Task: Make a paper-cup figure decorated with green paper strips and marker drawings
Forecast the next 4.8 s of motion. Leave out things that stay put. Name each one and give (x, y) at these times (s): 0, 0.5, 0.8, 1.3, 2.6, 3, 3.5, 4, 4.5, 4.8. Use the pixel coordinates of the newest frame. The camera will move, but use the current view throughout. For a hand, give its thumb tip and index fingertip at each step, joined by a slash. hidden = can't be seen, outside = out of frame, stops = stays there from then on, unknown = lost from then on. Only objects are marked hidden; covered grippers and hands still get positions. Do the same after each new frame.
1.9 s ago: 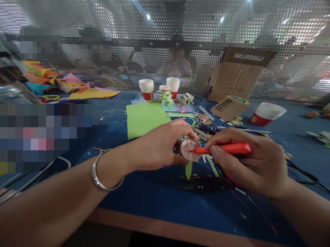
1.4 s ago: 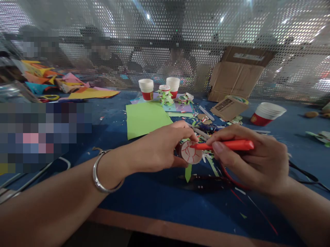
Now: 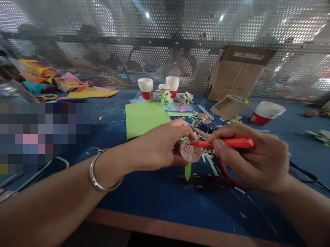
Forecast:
small paper cup with red drawing and green strips: (190, 150) (188, 145) (189, 147) (191, 148) (190, 147) (189, 146) (189, 145) stops
red marker: (224, 143) (225, 145) (225, 145) (221, 147) (221, 149) (224, 145) (228, 143) (221, 149) (226, 144) (229, 145)
left hand: (190, 163)/(196, 147) (190, 158)/(195, 142) (188, 159)/(195, 143) (193, 160)/(198, 145) (190, 158)/(196, 142) (190, 158)/(196, 143) (189, 156)/(195, 141) (192, 156)/(196, 142) (189, 157)/(193, 141) (189, 156)/(193, 138)
right hand: (215, 143)/(211, 144) (215, 145)/(212, 150) (216, 143)/(212, 146) (211, 148)/(207, 149) (211, 149)/(206, 150) (214, 144)/(211, 146) (218, 141)/(216, 143) (212, 149)/(207, 150) (216, 142)/(213, 144) (219, 142)/(216, 145)

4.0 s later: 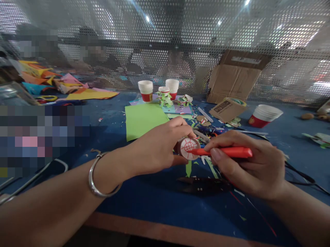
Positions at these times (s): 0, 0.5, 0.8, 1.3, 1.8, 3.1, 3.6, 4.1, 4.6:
red marker: (221, 152) (226, 147) (229, 148) (224, 150) (224, 151) (225, 150) (230, 145) (228, 147) (228, 149)
left hand: (192, 158)/(196, 145) (189, 159)/(193, 144) (189, 159)/(193, 140) (191, 159)/(195, 143) (192, 160)/(194, 143) (191, 164)/(197, 147) stops
right hand: (212, 151)/(207, 153) (216, 145)/(213, 147) (219, 145)/(216, 148) (215, 147)/(212, 151) (214, 148)/(210, 150) (215, 149)/(211, 150) (221, 142)/(218, 144) (218, 143)/(215, 146) (218, 144)/(214, 147)

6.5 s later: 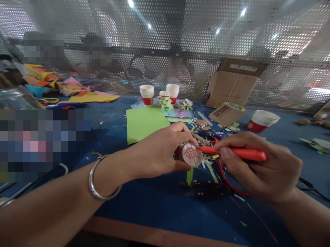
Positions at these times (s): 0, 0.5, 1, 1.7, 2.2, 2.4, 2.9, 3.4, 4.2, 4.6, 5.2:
red marker: (232, 153) (229, 153) (232, 154) (232, 154) (233, 154) (232, 154) (231, 155) (232, 157) (233, 156) (234, 158) (232, 160)
right hand: (220, 147)/(216, 151) (220, 150)/(216, 153) (223, 149)/(218, 152) (222, 148)/(218, 152) (223, 150)/(220, 156) (223, 152)/(221, 157) (222, 152)/(220, 157) (222, 153)/(219, 157) (224, 150)/(219, 155) (223, 152)/(219, 156) (223, 155)/(218, 161)

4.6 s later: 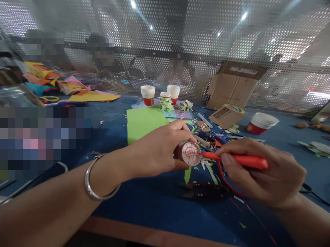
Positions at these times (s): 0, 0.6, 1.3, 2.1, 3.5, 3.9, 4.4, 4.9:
red marker: (234, 159) (232, 162) (231, 163) (235, 160) (235, 163) (236, 162) (235, 161) (239, 163)
left hand: (190, 166)/(198, 149) (192, 166)/(199, 149) (192, 166)/(200, 147) (192, 167)/(201, 149) (192, 160)/(201, 146) (191, 162)/(201, 148) stops
right hand: (223, 153)/(219, 157) (223, 157)/(219, 162) (222, 159)/(218, 164) (223, 155)/(219, 160) (223, 157)/(221, 162) stops

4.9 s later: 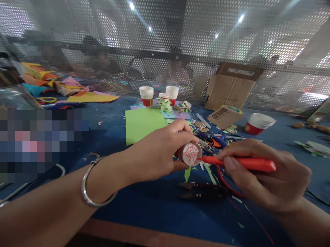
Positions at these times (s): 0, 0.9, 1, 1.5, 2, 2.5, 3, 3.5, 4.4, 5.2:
red marker: (237, 163) (233, 168) (232, 168) (235, 168) (235, 166) (237, 166) (234, 169) (231, 169) (232, 173) (234, 171)
left hand: (189, 163)/(200, 149) (192, 166)/(201, 148) (193, 165)/(201, 147) (193, 162)/(201, 146) (194, 164)/(202, 147) (193, 167)/(202, 151) (193, 166)/(201, 148) (193, 167)/(203, 148) (194, 168)/(204, 148) (195, 168)/(206, 149)
right hand: (225, 157)/(221, 162) (222, 164)/(216, 167) (221, 164)/(216, 167) (222, 163)/(217, 165) (224, 161)/(221, 165) (224, 160)/(219, 164) (222, 164)/(217, 167) (219, 166)/(215, 169) (221, 167)/(213, 171) (223, 167)/(216, 168)

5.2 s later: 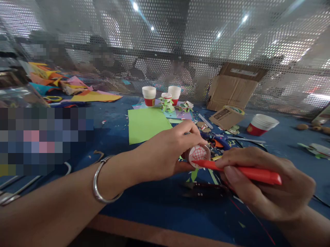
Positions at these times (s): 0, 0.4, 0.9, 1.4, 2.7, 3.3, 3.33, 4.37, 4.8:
small paper cup with red drawing and green strips: (198, 156) (197, 155) (197, 155) (197, 156) (198, 159) (199, 160) stops
left hand: (198, 168)/(208, 149) (197, 166)/(207, 148) (197, 168)/(206, 147) (197, 168)/(208, 149) (199, 169)/(209, 152) (200, 172)/(209, 155) (200, 172)/(209, 155) (201, 174)/(212, 156) (200, 174)/(211, 155)

